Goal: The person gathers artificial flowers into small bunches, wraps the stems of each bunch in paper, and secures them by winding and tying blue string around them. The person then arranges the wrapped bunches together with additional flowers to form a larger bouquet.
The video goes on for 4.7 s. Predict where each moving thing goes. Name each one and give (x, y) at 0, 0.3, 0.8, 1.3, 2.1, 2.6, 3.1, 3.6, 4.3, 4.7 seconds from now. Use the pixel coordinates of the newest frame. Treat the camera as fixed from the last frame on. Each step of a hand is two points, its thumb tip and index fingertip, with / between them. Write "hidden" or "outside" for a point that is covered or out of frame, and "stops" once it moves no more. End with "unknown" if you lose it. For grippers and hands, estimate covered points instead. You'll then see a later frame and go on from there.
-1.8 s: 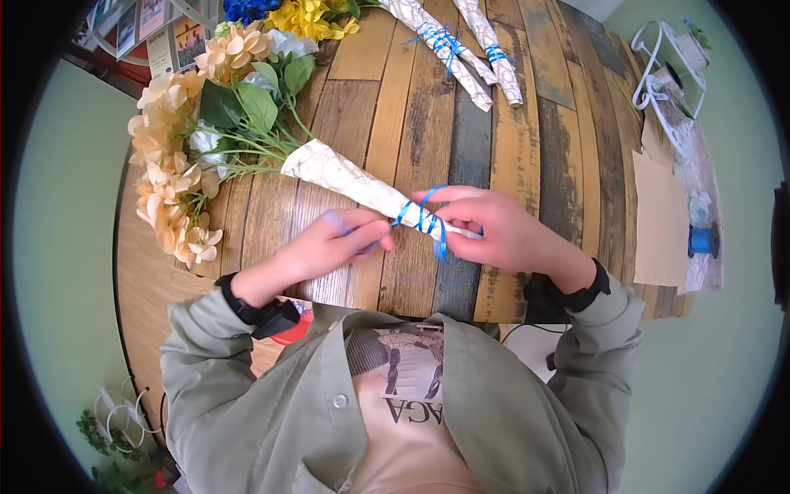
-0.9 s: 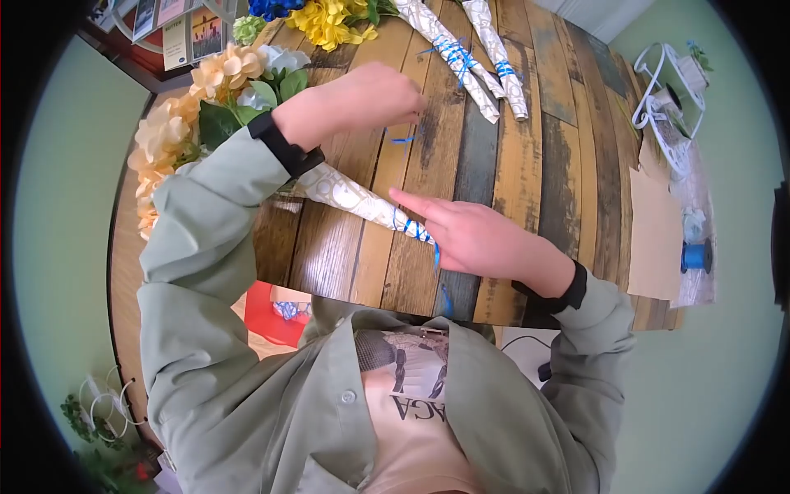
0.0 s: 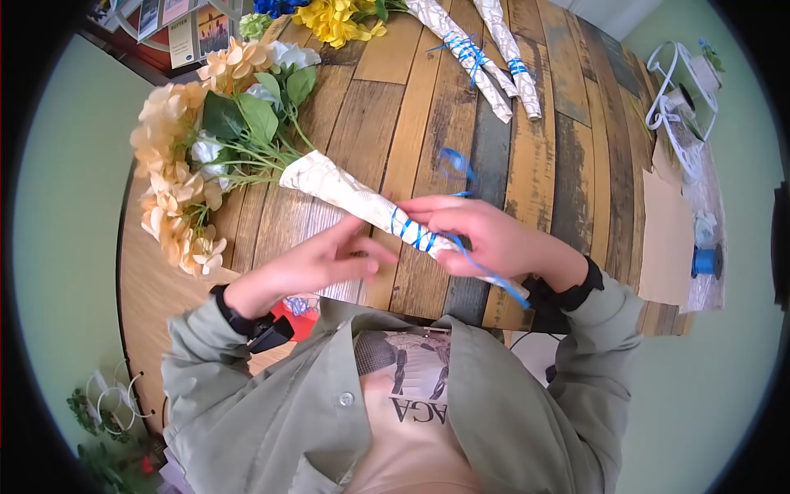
peach and white flower bunch wrapped in paper: (296, 172) (293, 173) (288, 216) (293, 217) (265, 173) (343, 74) (326, 157) (315, 203) (284, 190) (285, 186)
blue ribbon string: (416, 233) (411, 234) (399, 244) (408, 241) (409, 202) (442, 172) (441, 205) (427, 249) (413, 241) (408, 227)
left hand: (376, 260)/(391, 213) (385, 249)/(392, 258) (346, 153)/(348, 145) (380, 161)/(370, 161) (375, 231)/(387, 200) (395, 223)/(398, 217) (329, 187)/(324, 184) (399, 161)/(391, 159) (365, 242)/(381, 234) (342, 253)/(336, 252)
right hand: (444, 259)/(414, 243) (440, 261)/(409, 240) (437, 258)/(435, 244) (443, 259)/(437, 245) (436, 223)/(399, 209) (461, 198)/(427, 175) (468, 225)/(468, 210) (460, 261)/(405, 226) (444, 264)/(434, 260) (438, 249)/(449, 244)

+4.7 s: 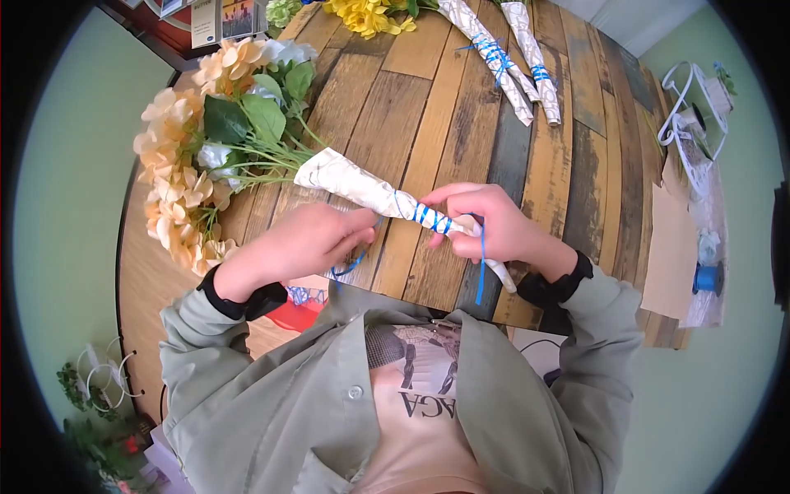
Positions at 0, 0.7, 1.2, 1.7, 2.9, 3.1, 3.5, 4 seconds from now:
peach and white flower bunch wrapped in paper: (311, 168) (285, 154) (301, 180) (310, 168) (314, 95) (325, 132) (337, 144) (332, 151)
blue ribbon string: (432, 219) (434, 233) (422, 236) (428, 210) (439, 222) (445, 233) (430, 224) (421, 234)
left hand: (365, 239)/(358, 238) (443, 182)/(441, 172) (391, 206)/(404, 170) (359, 231)/(365, 234) (481, 148)/(475, 132) (460, 168)/(449, 160) (406, 229)/(422, 208) (428, 218)/(444, 218)
right hand: (460, 243)/(471, 238) (469, 258)/(469, 241) (457, 261)/(432, 250) (461, 226)/(462, 231) (467, 251)/(466, 234) (470, 258)/(464, 239) (459, 263)/(446, 251) (451, 273)/(434, 255)

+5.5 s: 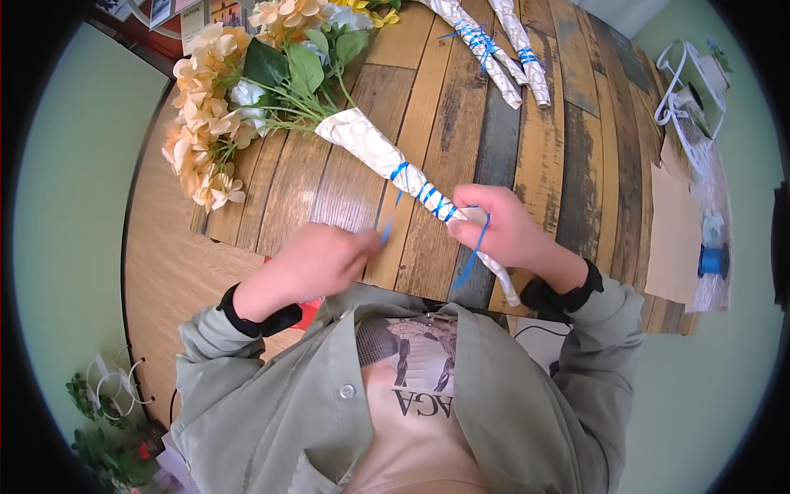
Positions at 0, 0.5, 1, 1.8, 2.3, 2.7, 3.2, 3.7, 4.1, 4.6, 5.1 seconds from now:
peach and white flower bunch wrapped in paper: (333, 125) (335, 122) (329, 120) (322, 135) (336, 103) (331, 95) (337, 102) (336, 94) (336, 110) (327, 115) (327, 103)
blue ribbon string: (428, 194) (430, 191) (421, 183) (402, 215) (441, 155) (451, 156) (445, 143) (445, 148) (432, 174) (433, 176) (426, 156)
left hand: (365, 253)/(367, 247) (361, 199)/(361, 219) (389, 182)/(402, 189) (359, 172)/(384, 175) (398, 213)/(413, 187) (433, 130)/(424, 121) (419, 212)/(425, 200) (451, 96)/(443, 94) (472, 108)/(463, 106) (434, 123)/(429, 117) (409, 181)/(424, 171)
right hand: (454, 230)/(459, 224) (453, 229)/(458, 221) (451, 214)/(457, 206) (430, 249)/(398, 216) (476, 182)/(489, 181) (485, 184)/(498, 176) (474, 170)/(480, 163) (475, 170)/(483, 160) (471, 202)/(468, 190) (456, 202)/(443, 182) (455, 184)/(432, 179)

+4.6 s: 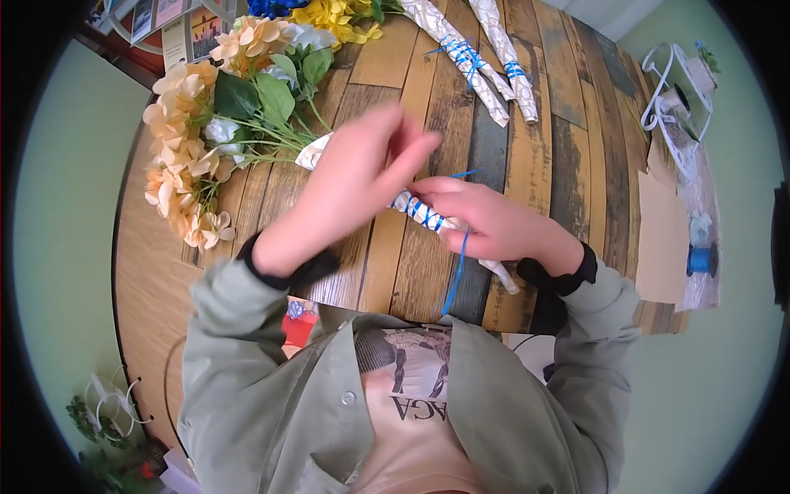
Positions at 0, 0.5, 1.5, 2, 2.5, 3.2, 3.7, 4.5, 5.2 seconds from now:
peach and white flower bunch wrapped in paper: (310, 153) (310, 142) (340, 151) (345, 146) (350, 136) (351, 165) (345, 171) (354, 159) (348, 169)
blue ribbon string: (423, 214) (416, 193) (450, 222) (454, 215) (471, 208) (456, 243) (437, 241) (459, 244) (446, 247)
left hand: (425, 163)/(418, 153) (399, 218)/(414, 204) (415, 208)/(421, 204) (422, 202)/(425, 198) (429, 187)/(430, 185) (421, 222)/(420, 220) (449, 283)/(446, 275) (493, 239)/(484, 230) (442, 292)/(451, 279)
right hand: (448, 240)/(434, 219) (448, 226)/(424, 219) (473, 201)/(484, 218) (516, 196)/(529, 215) (484, 283)/(482, 298) (493, 278)/(505, 279) (476, 283)/(490, 278) (490, 289)/(495, 278) (489, 278)/(493, 274)

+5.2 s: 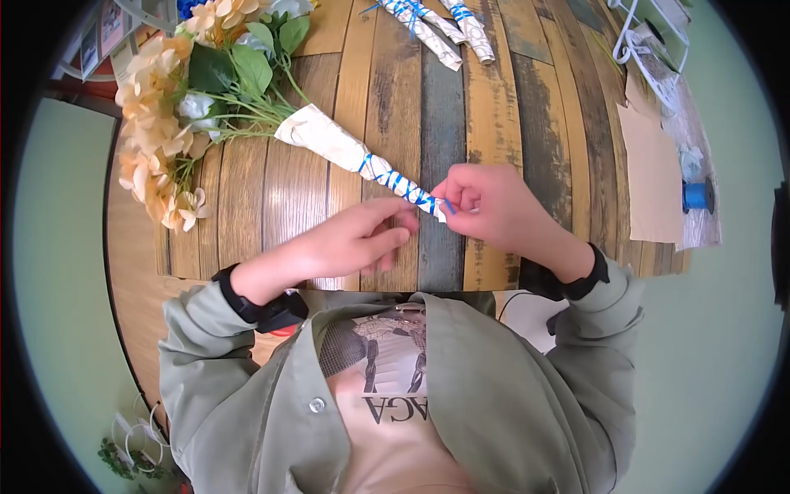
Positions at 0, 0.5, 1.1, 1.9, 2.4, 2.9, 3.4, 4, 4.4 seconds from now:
peach and white flower bunch wrapped in paper: (294, 125) (286, 122) (299, 124) (341, 114) (300, 139) (296, 138) (309, 135) (318, 133) (312, 103)
blue ribbon string: (402, 185) (400, 179) (402, 179) (483, 205) (393, 211) (418, 239) (440, 223) (448, 215) (456, 165)
left hand: (403, 231)/(415, 221) (429, 210)/(444, 219) (426, 237)/(427, 227) (476, 217)/(472, 217) (413, 263)/(419, 255) (416, 251)/(426, 246) (435, 231)/(436, 218) (445, 226)/(451, 215) (457, 175)/(468, 157)
right hand: (453, 212)/(456, 207) (450, 202)/(451, 189) (463, 222)/(460, 206) (469, 247)/(473, 239) (451, 237)/(478, 225) (442, 236)/(448, 227) (455, 226)/(469, 217) (454, 245)/(460, 236) (479, 202)/(482, 198)

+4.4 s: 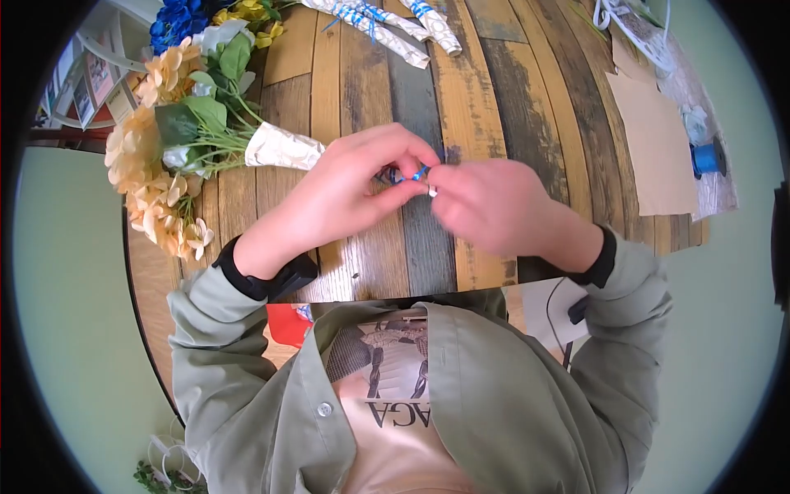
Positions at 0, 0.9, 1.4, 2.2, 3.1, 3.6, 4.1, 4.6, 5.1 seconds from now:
peach and white flower bunch wrapped in paper: (259, 144) (266, 150) (255, 146) (256, 155) (260, 158) (253, 157) (233, 158) (221, 159) (226, 161)
blue ribbon string: (415, 175) (419, 204) (401, 191) (372, 199) (376, 209) (385, 227) (330, 196) (315, 196) (333, 221)
left hand: (417, 186)/(425, 165) (417, 198)/(413, 192) (405, 179)/(408, 172) (402, 219)/(405, 207) (388, 226)/(379, 220) (383, 233)/(374, 225) (355, 238)/(367, 212) (354, 233)/(345, 221) (358, 228)/(354, 216)
right hand: (448, 209)/(448, 205) (439, 181)/(452, 168) (447, 217)/(444, 210) (426, 216)/(437, 211) (431, 226)/(433, 221) (408, 216)/(397, 207) (392, 208)/(380, 203) (379, 215)/(371, 211) (359, 189)/(355, 167)

